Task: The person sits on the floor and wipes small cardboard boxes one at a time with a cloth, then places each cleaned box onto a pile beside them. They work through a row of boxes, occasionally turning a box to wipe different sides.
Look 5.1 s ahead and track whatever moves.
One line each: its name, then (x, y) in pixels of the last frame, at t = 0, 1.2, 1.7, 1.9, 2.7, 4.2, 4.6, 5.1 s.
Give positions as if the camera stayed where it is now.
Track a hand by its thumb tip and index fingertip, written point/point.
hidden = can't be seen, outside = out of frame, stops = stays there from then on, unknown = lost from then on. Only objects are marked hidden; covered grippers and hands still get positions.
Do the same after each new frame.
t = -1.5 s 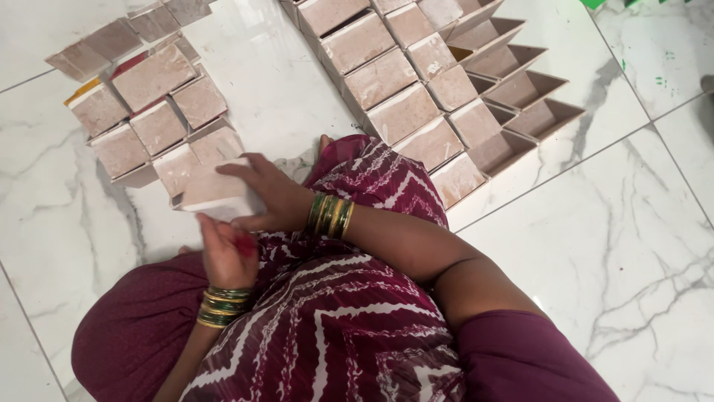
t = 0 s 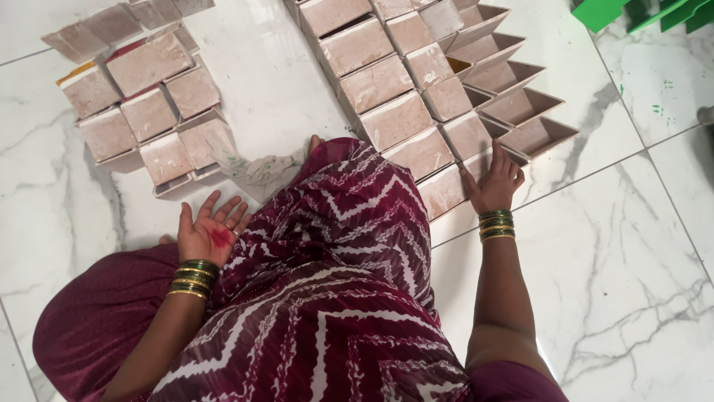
crumpled grey-white cloth: (259, 170) (231, 134) (275, 86) (272, 81) (274, 59) (281, 128) (281, 142) (282, 159)
beige cardboard box with red interior: (192, 93) (192, 93) (192, 93) (192, 93) (201, 72) (212, 116) (210, 173) (271, 66)
left hand: (182, 202)/(220, 192) (200, 191)/(220, 180) (223, 80)/(169, 57) (227, 75)/(170, 38) (223, 74)/(157, 46) (228, 147)/(172, 94) (219, 192)/(152, 133) (220, 205)/(244, 187)
right hand: (460, 173)/(497, 141) (219, 131)/(214, 106) (259, 42)/(254, 43) (260, 52)/(257, 42) (266, 56)/(273, 20) (272, 104)/(259, 99) (230, 197)/(176, 144) (256, 72)/(275, 10)

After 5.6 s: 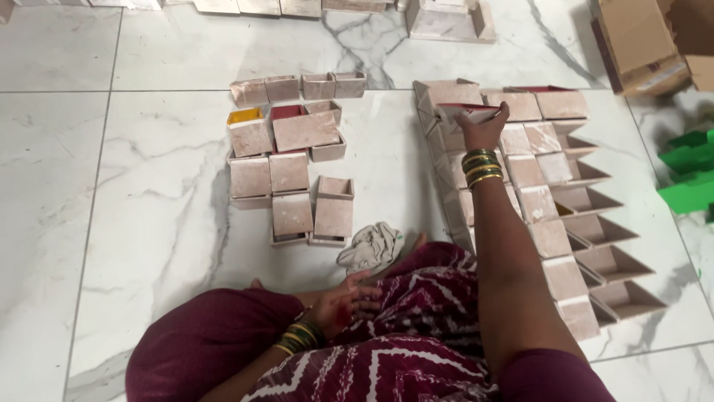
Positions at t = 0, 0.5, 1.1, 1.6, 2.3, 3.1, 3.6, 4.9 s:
crumpled grey-white cloth: (370, 248) (370, 248) (370, 248) (364, 252) (386, 199) (353, 262) (353, 267) (360, 274)
beige cardboard box with red interior: (469, 116) (460, 92) (462, 93) (459, 98) stops
small beige cardboard box: (335, 188) (335, 188) (335, 188) (335, 188) (368, 183) (320, 254) (289, 256) (330, 246)
left hand: (354, 285)/(369, 273) (361, 274)/(375, 264) (362, 273)/(375, 264) (360, 279)/(375, 268) (355, 278)/(371, 270) (318, 279)/(346, 265) (295, 264)/(325, 265) (311, 266)/(346, 268)
right hand: (454, 110)/(506, 94) (437, 84)/(487, 67) (438, 97)/(486, 75) (381, 259)/(363, 233) (388, 196)/(379, 178) (368, 300)/(355, 285) (367, 297)/(368, 281) (374, 297)/(364, 274)

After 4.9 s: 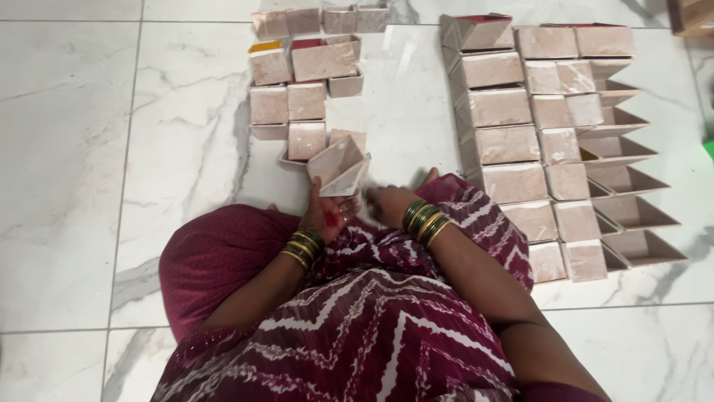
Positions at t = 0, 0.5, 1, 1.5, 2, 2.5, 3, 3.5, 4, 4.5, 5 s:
crumpled grey-white cloth: (368, 203) (377, 181) (377, 181) (377, 181) (377, 181) (377, 181) (367, 188) (417, 140) (404, 112) (382, 126) (394, 132)
small beige cardboard box: (338, 168) (404, 174) (533, 21) (523, 22) stops
small beige cardboard box: (348, 138) (348, 138) (348, 138) (348, 138) (348, 138) (348, 138) (348, 138) (351, 147) (360, 130) (360, 100) (377, 112)
left hand: (317, 176)/(351, 185) (341, 180)/(368, 191) (354, 170)/(372, 172) (357, 164)/(375, 167) (357, 166)/(376, 168) (354, 173)/(374, 173) (347, 186)/(357, 181) (369, 158)/(360, 130) (387, 131)/(374, 109) (373, 96)/(359, 88) (376, 102)/(378, 96)
right hand: (373, 209)/(366, 189) (422, 179)/(412, 154) (526, 23)/(532, 15) (513, 14)/(515, 3) (518, 10)/(515, 5) (425, 132)/(424, 127) (372, 192)/(374, 182) (413, 146)/(426, 130) (414, 119)/(425, 106) (398, 134)/(396, 112) (405, 142)/(402, 132)

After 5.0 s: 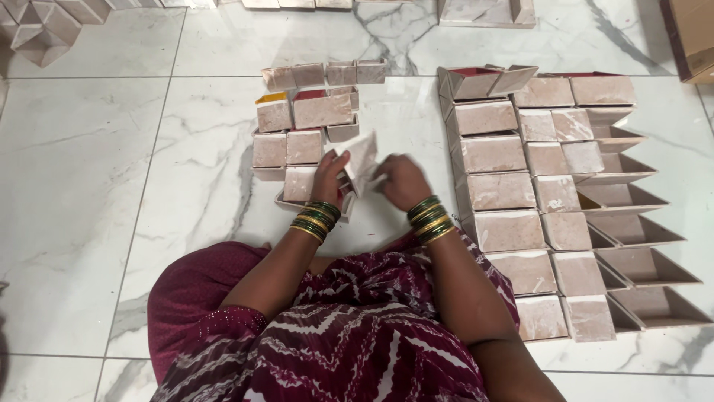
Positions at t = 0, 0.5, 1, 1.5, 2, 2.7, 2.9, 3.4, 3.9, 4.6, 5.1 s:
crumpled grey-white cloth: (377, 179) (414, 167) (449, 156) (483, 145) (481, 139) (481, 139) (481, 139) (503, 140) (331, 219) (344, 242) (394, 210)
small beige cardboard box: (357, 160) (350, 175) (316, 237) (477, 113) (479, 108) (479, 108) (480, 107) (478, 106) (475, 113) stops
small beige cardboard box: (347, 205) (347, 205) (347, 205) (347, 205) (347, 205) (347, 205) (347, 205) (347, 205) (323, 206) (328, 221) (322, 230)
left hand: (345, 152)/(350, 146) (327, 159)/(360, 173) (297, 211)/(334, 229) (322, 215)/(349, 230) (327, 207)/(353, 223) (328, 206)/(353, 221) (328, 206)/(354, 221) (328, 208)/(354, 222) (308, 205)/(324, 219) (312, 217)/(322, 218) (303, 210)/(324, 223)
right hand: (377, 191)/(374, 181) (374, 198)/(358, 168) (342, 241)/(321, 221) (475, 126)/(485, 115) (476, 117)/(486, 106) (475, 116)/(489, 106) (476, 115)/(490, 106) (487, 117)/(501, 105) (320, 226)/(314, 205) (335, 232)/(322, 230) (324, 234)/(303, 221)

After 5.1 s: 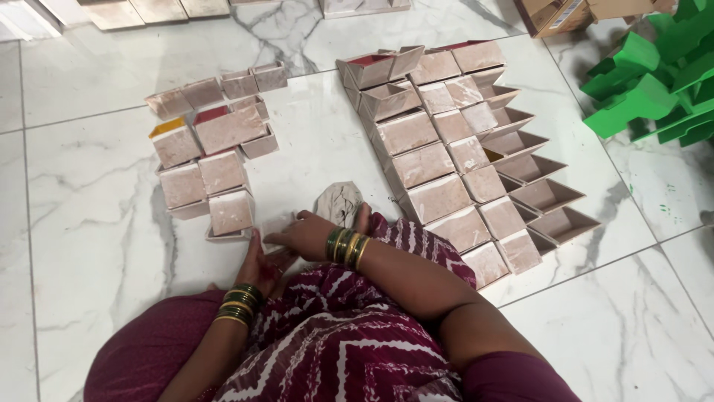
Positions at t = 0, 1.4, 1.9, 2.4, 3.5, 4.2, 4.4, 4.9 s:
small beige cardboard box: (279, 243) (420, 77) (419, 77) (421, 80) (415, 77) (418, 80) stops
left hand: (254, 230)/(278, 236) (270, 220)/(294, 218) stops
right hand: (286, 247)/(260, 241) (427, 79)/(421, 76) (423, 81)/(419, 78) (421, 91)/(413, 74) (396, 100)/(394, 80) (419, 91)/(425, 58) (418, 94)/(425, 68) (425, 85)/(426, 74)

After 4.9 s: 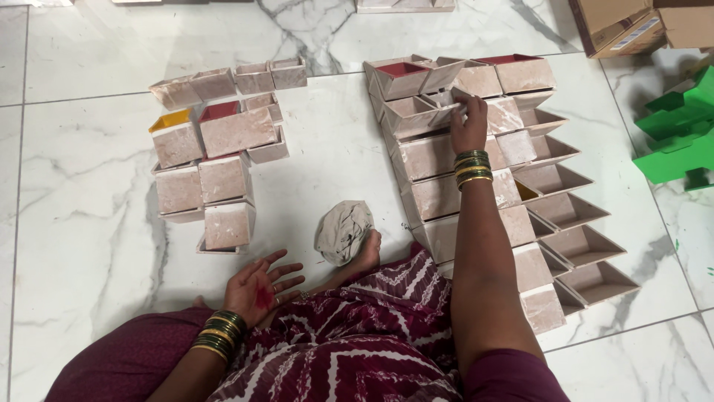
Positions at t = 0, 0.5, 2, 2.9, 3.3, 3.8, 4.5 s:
crumpled grey-white cloth: (344, 231) (344, 231) (308, 255) (329, 206) (332, 204) (341, 196) (366, 179)
wide beige cardboard box: (239, 131) (239, 131) (239, 131) (244, 136) (244, 149) (240, 148) (325, 240)
left hand: (260, 256)/(287, 252) (260, 257)/(287, 252) (239, 254)/(224, 232) (253, 166)/(235, 113) (251, 179)/(234, 126) (246, 174)/(239, 125) (297, 187)/(286, 161)
right hand: (455, 111)/(459, 99) (443, 126)/(446, 93) (312, 234)/(305, 227) (330, 188)/(322, 181) (338, 184)/(330, 172) (350, 176)/(345, 163) (376, 164)/(374, 148)

